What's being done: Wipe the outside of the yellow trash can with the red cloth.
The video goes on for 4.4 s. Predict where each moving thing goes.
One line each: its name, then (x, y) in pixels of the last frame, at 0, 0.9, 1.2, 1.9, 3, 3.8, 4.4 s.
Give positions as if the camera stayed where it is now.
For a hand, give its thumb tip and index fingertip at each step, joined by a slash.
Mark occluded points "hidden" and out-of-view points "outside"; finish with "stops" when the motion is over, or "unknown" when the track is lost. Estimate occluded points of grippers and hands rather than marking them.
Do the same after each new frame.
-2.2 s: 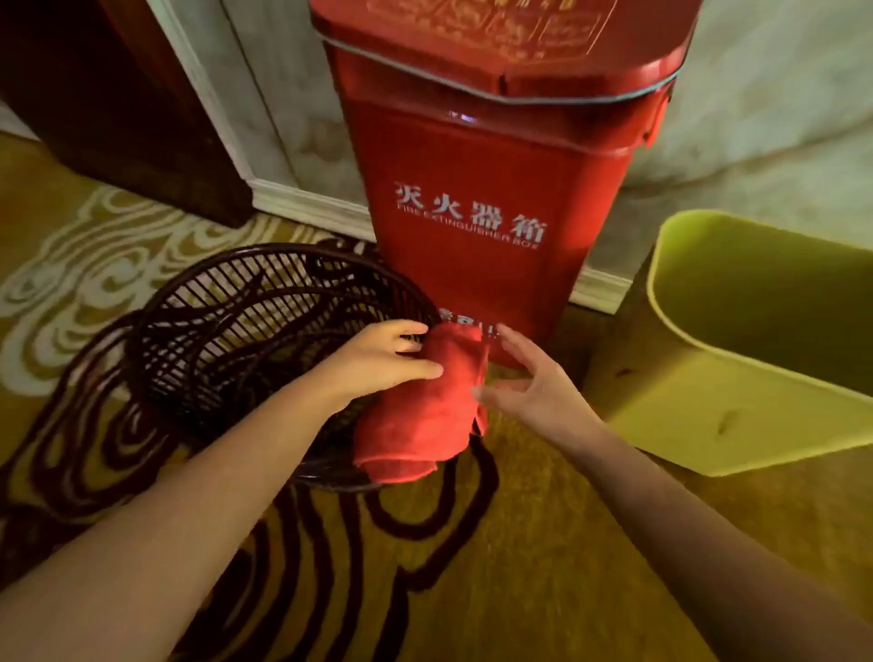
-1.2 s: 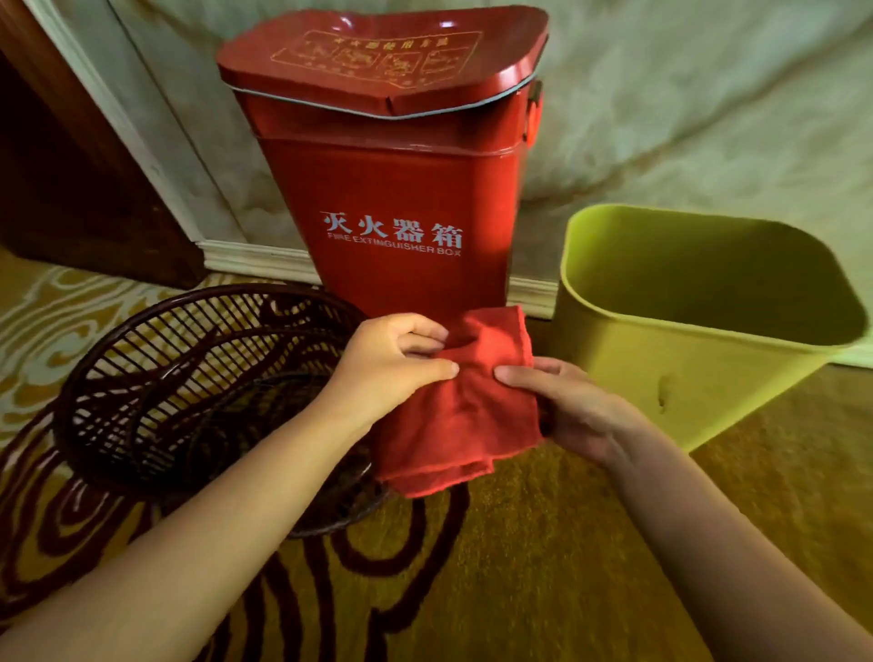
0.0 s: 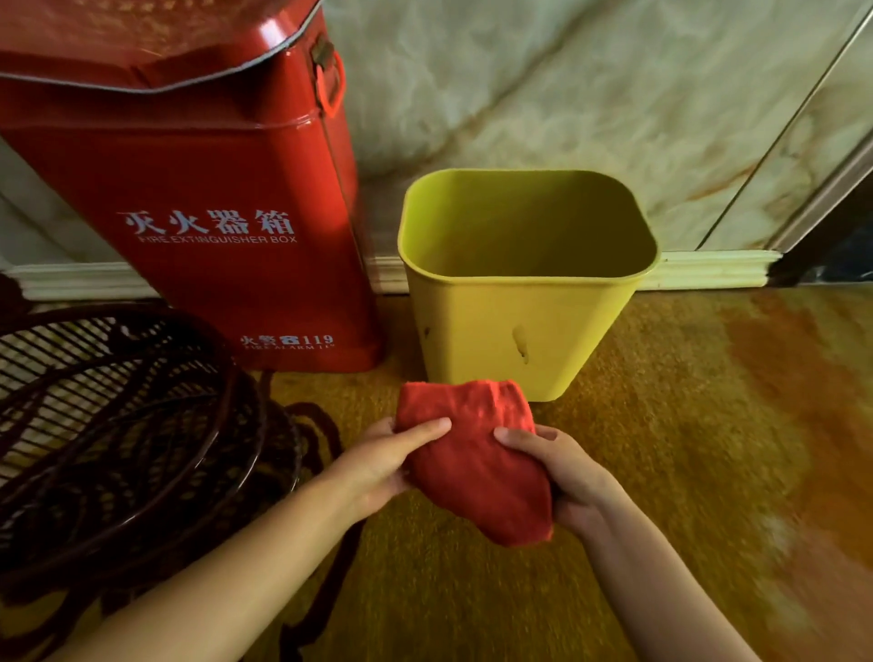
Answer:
red cloth: (476, 455) (627, 252) (546, 281) (561, 341) (608, 287) (673, 281) (650, 287)
yellow trash can: (521, 280) (496, 293) (495, 296) (514, 278) (535, 294) (553, 278) (529, 247)
left hand: (457, 429)/(455, 419) (506, 242)/(474, 265) (497, 232)/(469, 245) (454, 265)/(497, 221) (554, 231)/(582, 201) (516, 246)/(489, 252) (552, 198)/(511, 220)
right hand: (491, 439)/(479, 432) (582, 297)/(615, 273) (572, 263)/(612, 221) (529, 342)/(564, 303) (611, 247)/(621, 220) (608, 276)/(673, 227) (626, 267)/(633, 238)

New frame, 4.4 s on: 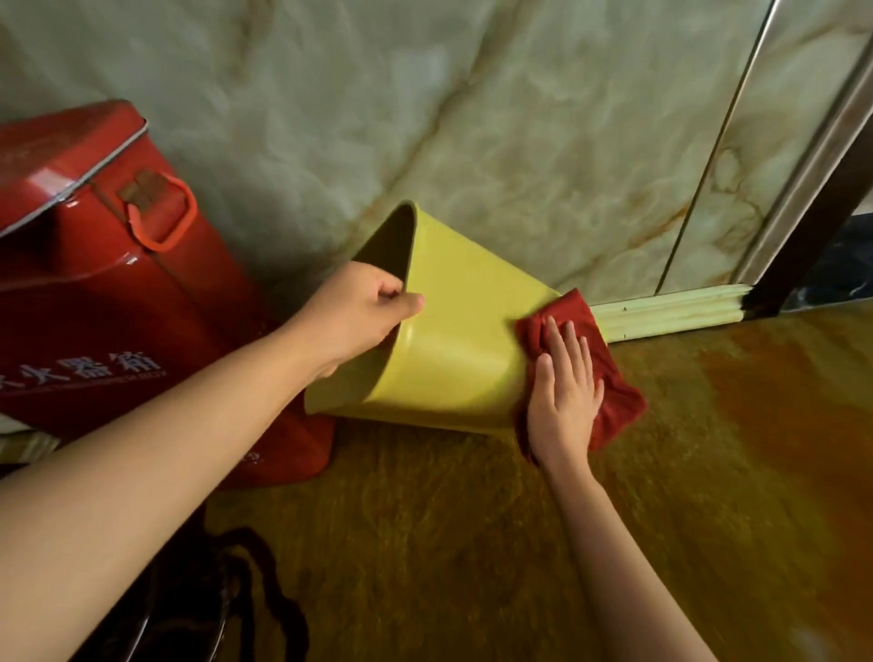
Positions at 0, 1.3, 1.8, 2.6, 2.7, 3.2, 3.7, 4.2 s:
red cloth: (576, 371) (556, 359) (556, 395) (470, 342) (510, 360) (562, 426) (555, 393) (552, 417)
yellow trash can: (443, 334) (448, 391) (430, 372) (424, 341) (424, 345) (482, 346) (482, 348) (497, 349)
left hand: (428, 297)/(388, 326) (468, 343)/(484, 341) (460, 254)/(450, 243) (406, 404)/(412, 290) (420, 378)/(418, 278) (464, 375)/(469, 377) (514, 384)/(527, 361) (493, 398)/(511, 365)
right hand: (542, 352)/(549, 315) (564, 323)/(559, 284) (533, 368)/(549, 337) (433, 361)/(426, 305) (481, 352)/(479, 307) (581, 386)/(576, 350) (544, 401)/(576, 354) (580, 399)/(606, 362)

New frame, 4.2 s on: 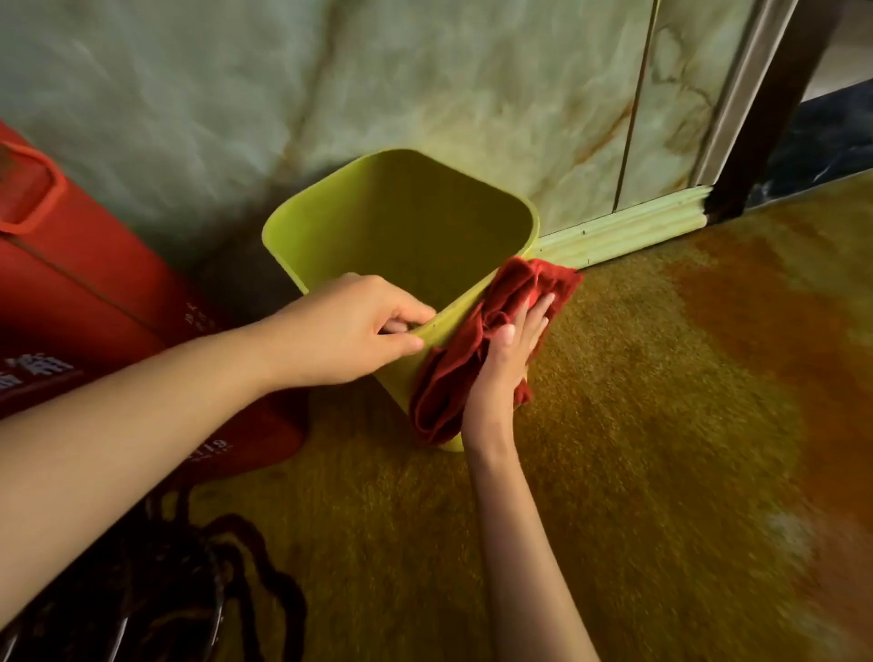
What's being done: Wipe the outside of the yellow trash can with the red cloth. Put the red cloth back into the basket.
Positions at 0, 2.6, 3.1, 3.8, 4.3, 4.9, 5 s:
red cloth: (487, 345) (447, 369) (411, 383) (410, 464) (346, 521) outside outside
yellow trash can: (409, 280) (419, 280) (418, 275) (436, 291) stops
left hand: (426, 337)/(444, 300) (432, 280)/(398, 286) (322, 317)/(356, 270) (306, 428)/(280, 354) (320, 510)/(330, 476) outside outside
right hand: (509, 320)/(539, 277) (465, 332)/(487, 306) (439, 394)/(452, 313) (472, 409)/(450, 359) (397, 439)/(404, 339) (11, 653)/(13, 634) outside

